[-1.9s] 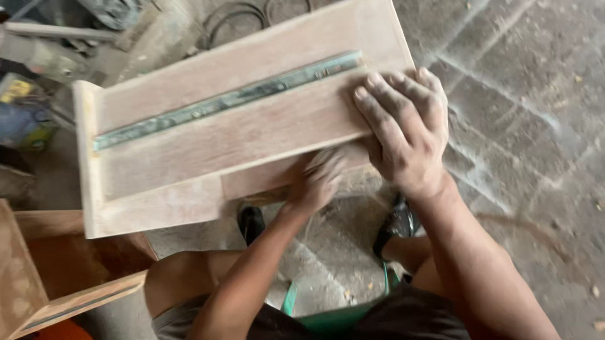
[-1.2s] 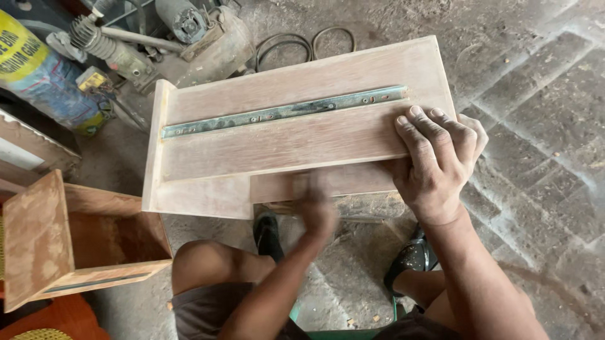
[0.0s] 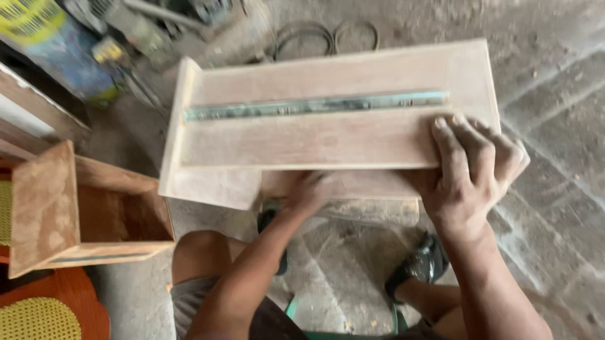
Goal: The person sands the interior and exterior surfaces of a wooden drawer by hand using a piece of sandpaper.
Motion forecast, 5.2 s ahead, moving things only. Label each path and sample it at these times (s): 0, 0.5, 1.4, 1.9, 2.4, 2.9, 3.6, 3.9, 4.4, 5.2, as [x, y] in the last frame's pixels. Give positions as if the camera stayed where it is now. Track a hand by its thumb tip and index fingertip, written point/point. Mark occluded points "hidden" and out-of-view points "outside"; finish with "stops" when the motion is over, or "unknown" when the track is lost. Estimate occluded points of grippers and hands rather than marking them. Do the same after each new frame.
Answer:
pale wooden drawer with metal slide rail: [331, 127] [328, 128] [332, 131] [331, 123] [333, 122] [337, 126] [340, 125] [334, 127] [335, 130] [321, 143]
folded piece of sandpaper: hidden hidden hidden [276, 174] [288, 167] [338, 178] [319, 179] [380, 183] [372, 177] [278, 177]
left hand: [335, 178]/[333, 166] [319, 168]/[315, 156] [311, 158]/[311, 151] [304, 168]/[303, 163] [327, 181]/[329, 169] [356, 189]/[361, 174] [334, 190]/[343, 177] [384, 198]/[389, 183] [375, 185]/[380, 174] [309, 182]/[310, 182]
right hand: [394, 148]/[438, 118] [404, 143]/[436, 122] [414, 150]/[442, 125] [415, 147]/[442, 121] [419, 130]/[441, 115] [433, 133]/[445, 116] [429, 144]/[447, 124] [416, 149]/[442, 126] [406, 157]/[444, 128] [451, 140]/[446, 127]

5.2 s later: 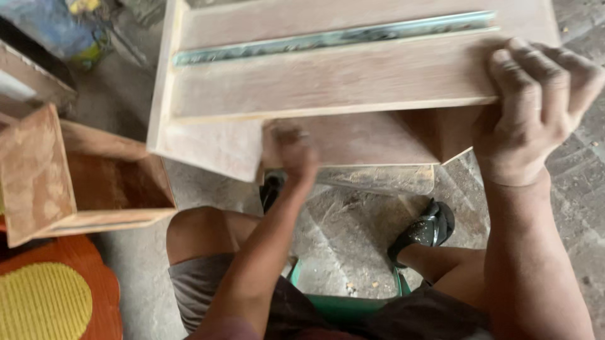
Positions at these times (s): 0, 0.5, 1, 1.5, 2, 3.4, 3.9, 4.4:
pale wooden drawer with metal slide rail: [350, 80] [339, 88] [352, 70] [363, 70] [381, 69] [381, 64] [373, 58] [379, 57]
folded piece of sandpaper: [281, 134] [307, 181] [306, 160] [335, 141] [335, 146] [361, 160] hidden hidden
left hand: [314, 139]/[315, 140] [316, 190]/[310, 192] [308, 175]/[309, 163] [336, 161]/[340, 140] [344, 156]/[348, 140] [337, 185]/[333, 179] [286, 152]/[267, 155] [281, 140]/[270, 146]
right hand: [502, 74]/[498, 59] [489, 113]/[495, 82] [492, 58]/[475, 34] [492, 51]/[473, 23] [557, 95]/outside [347, 192]/[354, 163] [315, 122]/[311, 109] [303, 124]/[303, 117]

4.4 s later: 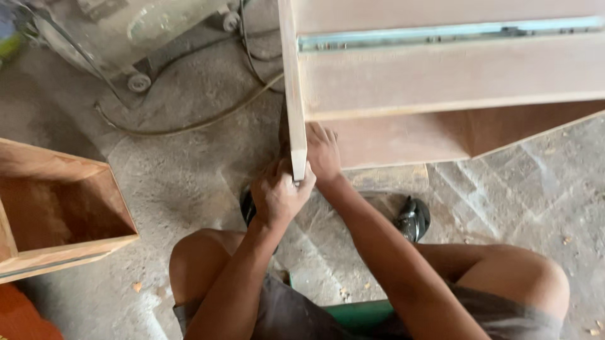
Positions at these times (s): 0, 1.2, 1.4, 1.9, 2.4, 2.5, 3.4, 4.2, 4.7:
pale wooden drawer with metal slide rail: [435, 76] [440, 77] [440, 77] [417, 78] [414, 72] [426, 72] [430, 75] [406, 78] [401, 71]
folded piece of sandpaper: hidden [424, 141] [419, 144] [425, 140] [452, 124] [459, 117] hidden [389, 148] [380, 148]
left hand: [306, 159]/[293, 167] [352, 206]/[337, 207] [375, 192]/[363, 161] [357, 152]/[344, 125] [355, 150]/[343, 124] [354, 143]/[345, 124] [351, 140]/[342, 126] stops
right hand: [303, 140]/[300, 132] [411, 146]/[411, 134] [407, 150]/[410, 137] [413, 143]/[416, 134] [443, 120]/[442, 124] [441, 108]/[444, 108] [411, 111]/[419, 103] [392, 146]/[382, 137] [396, 157]/[383, 148]

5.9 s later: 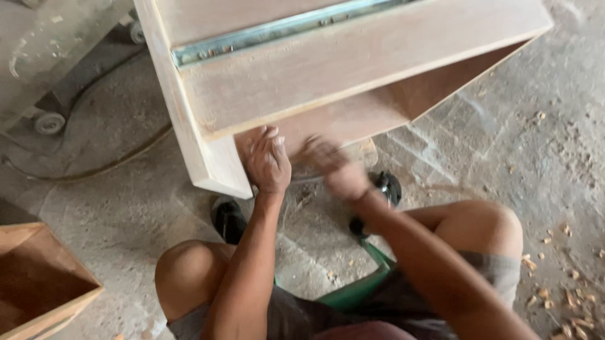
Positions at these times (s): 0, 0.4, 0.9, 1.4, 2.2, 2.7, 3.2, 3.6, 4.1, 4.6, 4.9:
pale wooden drawer with metal slide rail: [331, 71] [334, 72] [332, 72] [331, 64] [428, 126] stops
folded piece of sandpaper: [315, 149] [320, 152] [363, 134] [377, 110] [348, 198] [371, 231] [337, 222] [336, 222] [342, 233] [356, 210] [357, 180]
left hand: [274, 135]/[280, 133] [278, 129]/[267, 117] [281, 131]/[264, 115] [286, 132]/[267, 118] [328, 153]/[317, 146] [361, 237]/[355, 218] [317, 211]/[321, 208] [312, 202]/[314, 194] [330, 203]/[339, 200] [342, 214]/[343, 201] [345, 196]/[336, 173]
right hand: [333, 148]/[317, 138] [338, 154]/[321, 147] [351, 137]/[338, 132] [365, 124]/[360, 113] [352, 200]/[355, 192] [367, 236]/[363, 221] [346, 254]/[348, 231] [353, 264]/[356, 235] [356, 251]/[355, 223] [360, 222]/[353, 213] [351, 189]/[347, 181]

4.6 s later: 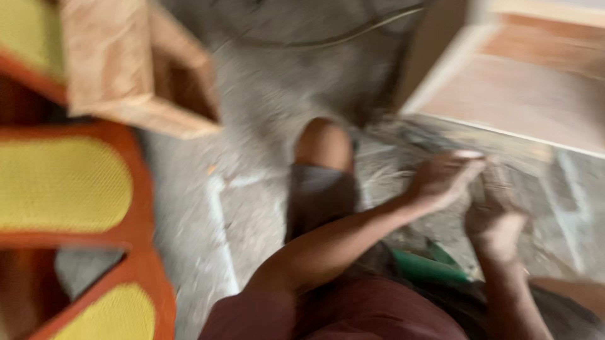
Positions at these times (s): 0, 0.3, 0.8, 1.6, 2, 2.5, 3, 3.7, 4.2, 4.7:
pale wooden drawer with metal slide rail: [529, 52] [529, 52] [529, 52] [603, 27] outside [599, 19] [579, 28] [585, 35] [592, 36] outside
folded piece of sandpaper: [487, 175] [512, 149] outside [533, 128] [581, 135] [516, 124] [579, 125] [580, 131] [488, 141] hidden
left hand: [476, 163]/[480, 161] [498, 145]/[498, 127] [480, 148]/[482, 105] [486, 137]/[477, 98] [485, 136]/[479, 96] [487, 140]/[482, 97] [482, 141]/[484, 98] [483, 139]/[481, 99] [481, 145]/[477, 99] [486, 140]/[477, 103]
right hand: [480, 190]/[478, 179] [491, 161]/[491, 154] [572, 145]/[580, 133] [530, 133]/[512, 124] [555, 136]/[565, 120] [505, 134]/[517, 116] [554, 129]/[576, 106] [511, 138]/[547, 109] [468, 146]/[478, 130] [466, 129]/[476, 116]

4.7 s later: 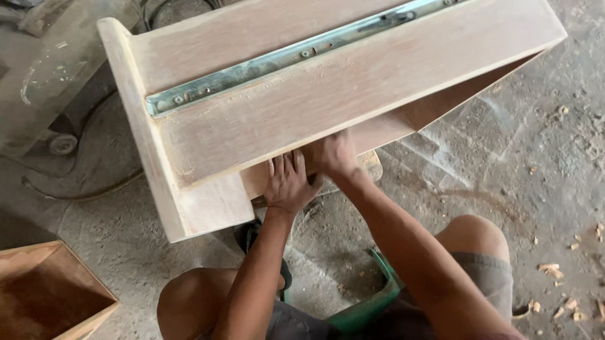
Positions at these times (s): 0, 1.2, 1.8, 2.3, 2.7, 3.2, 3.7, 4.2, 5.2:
pale wooden drawer with metal slide rail: [312, 104] [335, 97] [329, 98] [316, 110] [307, 108] [294, 110] [302, 111] [297, 116] [293, 114]
folded piece of sandpaper: hidden hidden hidden [316, 160] [330, 150] [371, 125] [326, 151] [365, 136] hidden
right hand: [311, 154]/[310, 139] [319, 143]/[319, 130] [324, 126]/[329, 115] [307, 160]/[307, 146] [329, 150]/[340, 130] [337, 148]/[347, 127] [309, 167]/[317, 143] [350, 137]/[355, 140] [319, 140]/[320, 129]

